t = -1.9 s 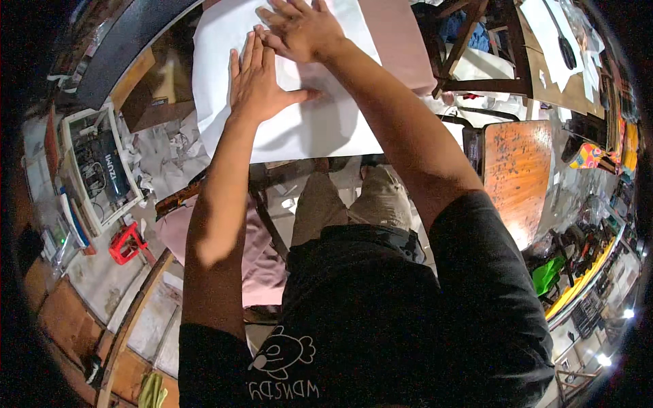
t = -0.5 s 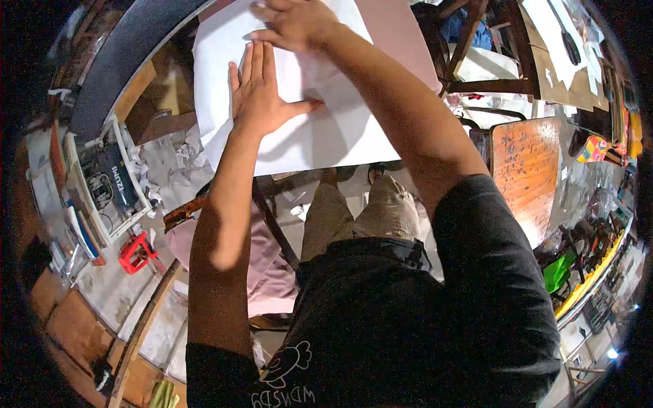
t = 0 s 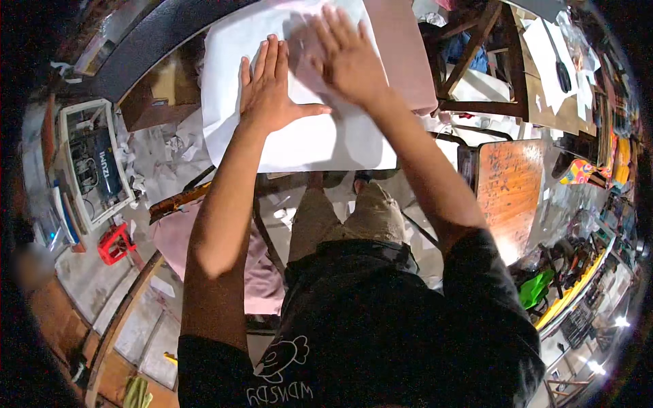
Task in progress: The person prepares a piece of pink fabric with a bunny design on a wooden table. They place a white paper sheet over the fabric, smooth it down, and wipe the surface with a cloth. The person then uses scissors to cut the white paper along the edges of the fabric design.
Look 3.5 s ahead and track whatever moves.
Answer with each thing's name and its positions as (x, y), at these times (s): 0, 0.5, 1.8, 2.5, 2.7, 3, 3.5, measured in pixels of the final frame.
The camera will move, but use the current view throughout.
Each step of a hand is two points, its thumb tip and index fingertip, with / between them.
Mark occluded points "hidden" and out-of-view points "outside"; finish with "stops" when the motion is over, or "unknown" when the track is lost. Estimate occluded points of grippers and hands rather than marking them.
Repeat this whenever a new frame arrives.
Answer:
white paper sheet: (298, 90) (272, 102) (264, 157) (283, 167) (298, 153) (311, 130) (295, 146)
left hand: (320, 109)/(281, 42) (323, 109)/(278, 41) (268, 106)/(224, 73) (257, 134)/(247, 114) (278, 145)/(266, 124) (285, 148)/(264, 129) (292, 145)/(267, 129)
right hand: (313, 52)/(323, 17) (332, 95)/(350, 56) (337, 98)/(361, 56) (335, 96)/(353, 56) (335, 96)/(352, 58) (330, 103)/(351, 61) (383, 140)/(384, 118)

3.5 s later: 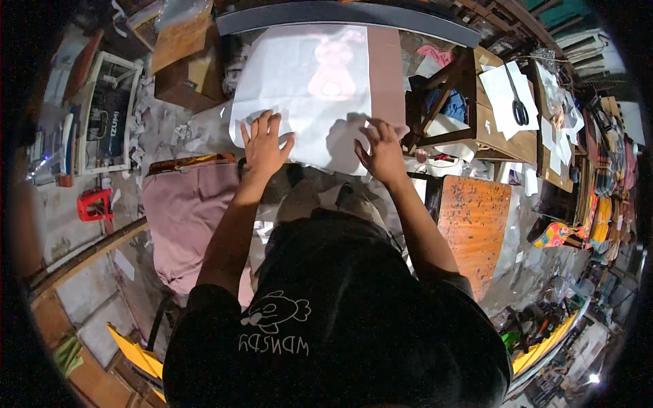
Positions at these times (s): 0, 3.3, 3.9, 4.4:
white paper sheet: (304, 94) (229, 130) stops
black heat press lid with lever handle: (349, 13) (385, 5) (325, 54) (329, 54)
left hand: (292, 135)/(278, 117) outside/(406, 394) outside/(391, 395) (405, 126)/(398, 83)

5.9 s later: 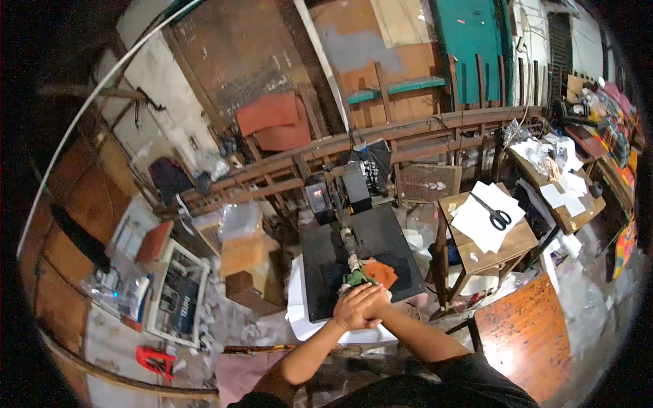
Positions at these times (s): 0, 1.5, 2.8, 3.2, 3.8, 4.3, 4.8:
folded orange cloth: (381, 272) (381, 272) (381, 272) (381, 272) (362, 314) (356, 316) (355, 316)
left hand: (383, 319)/(379, 290) (382, 310)/(381, 291) (370, 308)/(372, 291) (341, 296)/(348, 283) (349, 299)/(348, 290) (357, 305)/(347, 290) (357, 309)/(345, 286)
right hand: (353, 311)/(358, 298) (364, 310)/(369, 300) (362, 310)/(370, 301) (354, 324)/(368, 308) (366, 318)/(369, 303) (363, 312)/(371, 309) (340, 314)/(358, 298)

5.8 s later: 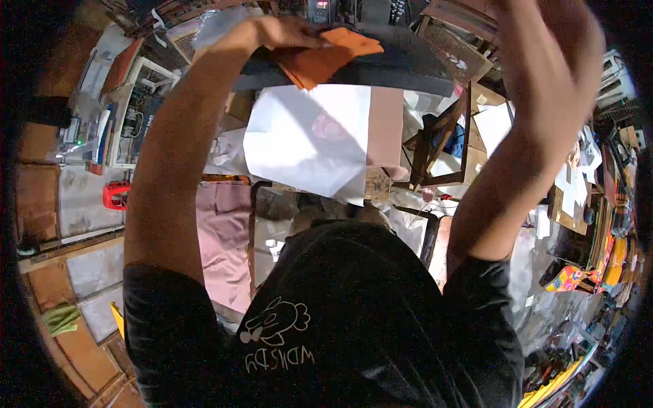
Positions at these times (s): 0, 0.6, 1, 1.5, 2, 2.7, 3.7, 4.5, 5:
folded orange cloth: (324, 56) (324, 25) (334, 194) (260, 236) (253, 264) (333, 138) (329, 124) (337, 105) (362, 91)
left hand: (327, 46)/(314, 44) (340, 6)/(343, 4) (317, 180)/(318, 156) (245, 230)/(253, 222) (233, 239)/(256, 237) (233, 224)/(217, 209) (236, 224)/(215, 216) stops
right hand: outside (387, 210)/(385, 202) (410, 198)/(344, 175) (289, 213)/(283, 213) (269, 267)/(260, 244) (316, 148)/(323, 127) (315, 140)/(320, 120) (320, 109)/(332, 92) (335, 86)/(347, 74)

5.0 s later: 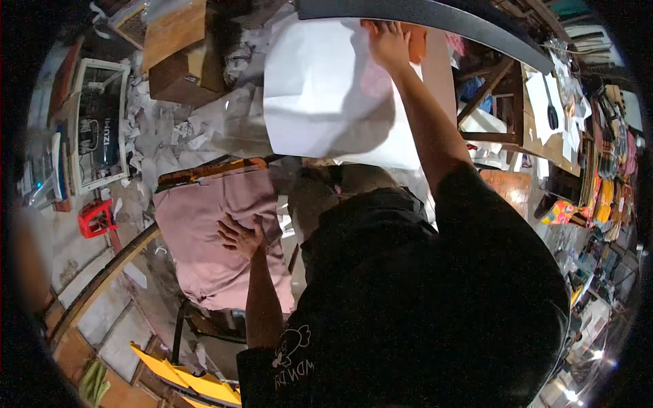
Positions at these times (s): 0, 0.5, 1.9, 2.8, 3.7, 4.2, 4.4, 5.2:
folded orange cloth: (400, 41) (367, 37) (368, 100) (370, 76) (373, 34) (359, 36) (415, 34) (411, 88)
right hand: (368, 33)/(379, 20) (330, 29)/(336, 20) (348, 124)/(358, 89) (348, 85)/(363, 55) (335, 32)/(344, 13) (340, 41)/(344, 21) (378, 29)/(387, 13) (390, 101)/(402, 76)

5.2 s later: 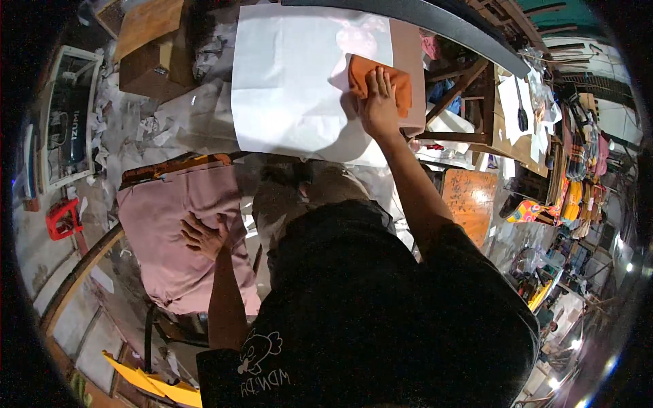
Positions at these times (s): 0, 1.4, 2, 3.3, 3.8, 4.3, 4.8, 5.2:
white paper sheet: (308, 84) (308, 84) (308, 84) (308, 84) (308, 84) (308, 84) (310, 99) (319, 95)
pink fabric with bunny design: (410, 61) (410, 61) (410, 61) (410, 61) (410, 61) (410, 61) (431, 99) (450, 108)
folded orange cloth: (380, 86) (342, 43) (333, 97) outside outside outside stops
left hand: (219, 215)/(189, 214) (218, 215)/(187, 215) (217, 216)/(188, 216) (230, 227)/(202, 220) (271, 246)/(270, 241) (208, 124)/(223, 114) (225, 123)/(240, 118) (235, 141)/(248, 134)
right hand: (358, 98)/(371, 74) (305, 25)/(312, 8) (323, 109)/(330, 80) unknown

